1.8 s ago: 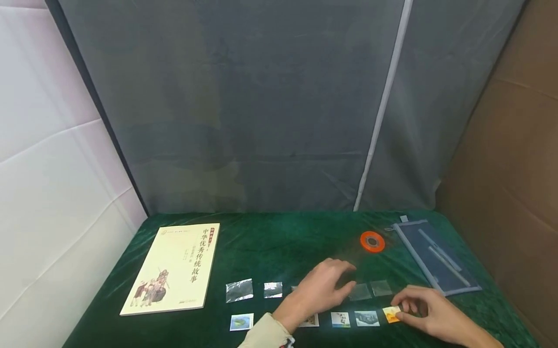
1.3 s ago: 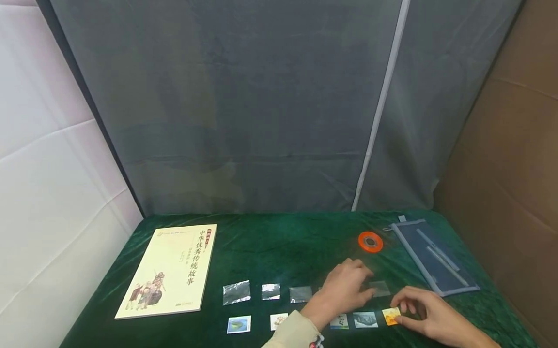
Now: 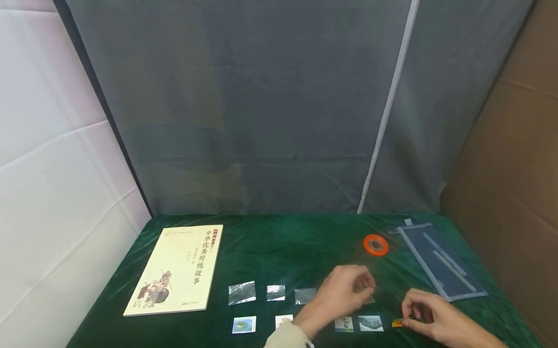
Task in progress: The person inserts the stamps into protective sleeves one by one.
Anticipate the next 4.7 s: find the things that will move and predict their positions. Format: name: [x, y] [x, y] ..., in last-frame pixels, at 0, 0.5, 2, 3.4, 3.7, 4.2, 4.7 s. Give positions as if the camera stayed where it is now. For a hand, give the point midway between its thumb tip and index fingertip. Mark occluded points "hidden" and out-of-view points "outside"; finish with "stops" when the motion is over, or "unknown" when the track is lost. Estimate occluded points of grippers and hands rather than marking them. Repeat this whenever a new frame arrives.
yellow-orange stamp: [398, 323] [353, 295] [337, 277] [332, 285] [331, 288] [327, 288] [325, 288]
clear plastic sleeve: [370, 295] [340, 285] [320, 282] [323, 289] stops
left hand: [361, 287] [324, 280] [306, 283] stops
right hand: [389, 316] [345, 295] [327, 278] [322, 290] stops

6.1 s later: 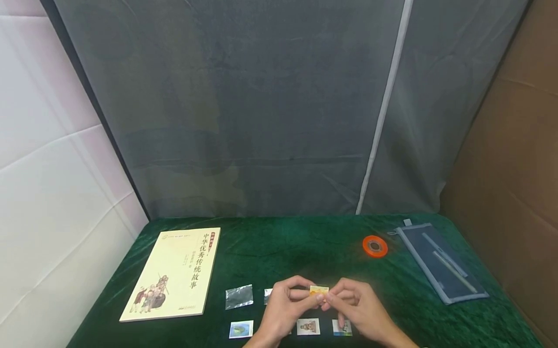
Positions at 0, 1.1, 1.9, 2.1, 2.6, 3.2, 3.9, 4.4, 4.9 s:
yellow-orange stamp: [319, 292] [362, 312] [402, 326] stops
gray-blue stamp: [366, 330] [366, 330] [366, 330] [366, 330] [366, 330] [368, 332] [340, 287] [331, 278] [331, 281]
clear plastic sleeve: [319, 292] [361, 310] [400, 325] stops
clear plastic sleeve: hidden hidden hidden hidden [362, 298] [359, 304] [325, 282] [318, 279] [320, 281]
left hand: [308, 289] [345, 300] [379, 316] [378, 313] [351, 295] [344, 295] [307, 273] [299, 275] [300, 277]
right hand: [316, 297] [354, 298] [385, 313] [384, 312] [363, 313] [357, 322] [327, 282] [318, 277] [318, 280]

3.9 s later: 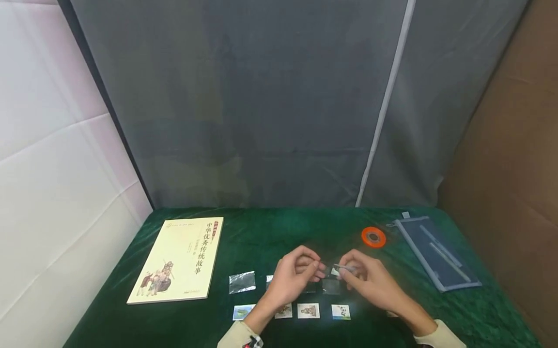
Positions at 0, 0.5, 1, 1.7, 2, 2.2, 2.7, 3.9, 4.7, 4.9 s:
gray-blue stamp: [340, 271] [332, 264] [332, 266] [329, 270] [329, 271] [328, 272] [325, 273] [317, 270] stops
right hand: [327, 269] [318, 265] [318, 268] [316, 276] stops

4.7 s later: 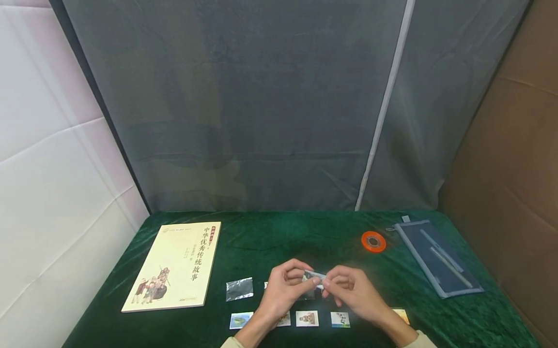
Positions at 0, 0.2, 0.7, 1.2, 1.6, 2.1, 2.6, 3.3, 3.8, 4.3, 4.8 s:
gray-blue stamp: [315, 278] [315, 279] [316, 280] [316, 282] [341, 295] [363, 312] [370, 318] [364, 318] stops
white stamp with blue-green picture: [340, 319] [340, 319] [340, 319] [340, 319] [340, 319] [340, 319] [340, 319] [340, 319] [340, 319] [339, 320] [336, 286]
clear plastic sleeve: [314, 278] [314, 279] [315, 280] [315, 282] [340, 295] [362, 312] [367, 318] [362, 317] stops
clear plastic sleeve: [329, 294] [329, 294] [329, 294] [329, 294] [329, 294] [329, 294] [329, 294] [329, 294] [329, 294] [331, 294] [316, 284]
left hand: [303, 274] [303, 273] [305, 276] [308, 276] [326, 286] [344, 304] [347, 311] [331, 291] [319, 291] [318, 293] [309, 281]
right hand: [312, 282] [313, 282] [313, 285] [313, 284] [332, 288] [353, 301] [359, 307] [348, 302] [326, 314] [328, 317] [319, 285]

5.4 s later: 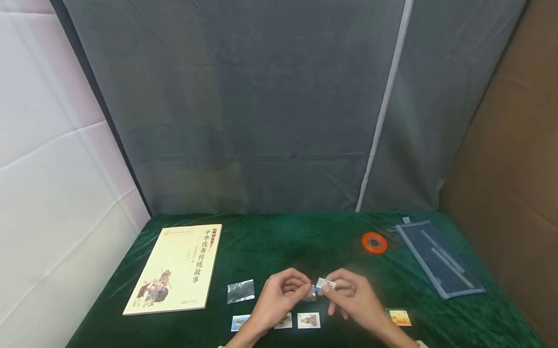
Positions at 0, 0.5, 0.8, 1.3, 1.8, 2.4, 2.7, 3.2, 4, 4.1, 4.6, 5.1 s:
right hand: [311, 285] [313, 287] [313, 289] [312, 291] [314, 290] [311, 294] [310, 297] [312, 291] [311, 291] stops

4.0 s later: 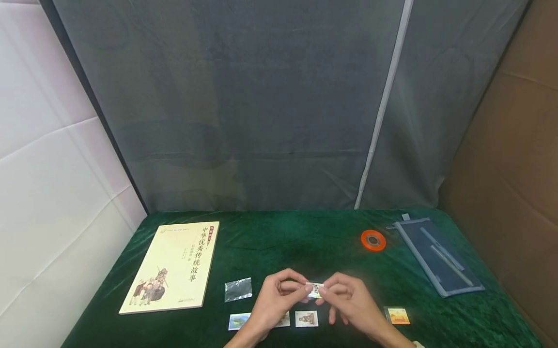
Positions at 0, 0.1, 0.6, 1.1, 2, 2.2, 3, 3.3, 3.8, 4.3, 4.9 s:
white stamp with blue-green picture: [315, 290] [314, 291] [315, 292] [314, 293] [316, 293] [318, 295] [335, 315] stops
white stamp with brown figure: [306, 318] [306, 318] [306, 318] [306, 318] [306, 318] [306, 318] [306, 318] [306, 318] [306, 318] [306, 318] [310, 296]
clear plastic sleeve: [314, 290] [313, 291] [314, 292] [313, 293] [315, 293] [317, 295] [333, 315] stops
left hand: [298, 284] [298, 284] [299, 285] [300, 285] [301, 285] [304, 287] [319, 306] [317, 305] [302, 290] [293, 285] [292, 289]
right hand: [309, 290] [309, 291] [308, 294] [308, 294] [308, 292] [309, 288] [326, 308] [324, 307] [318, 301] [296, 314] [303, 295]

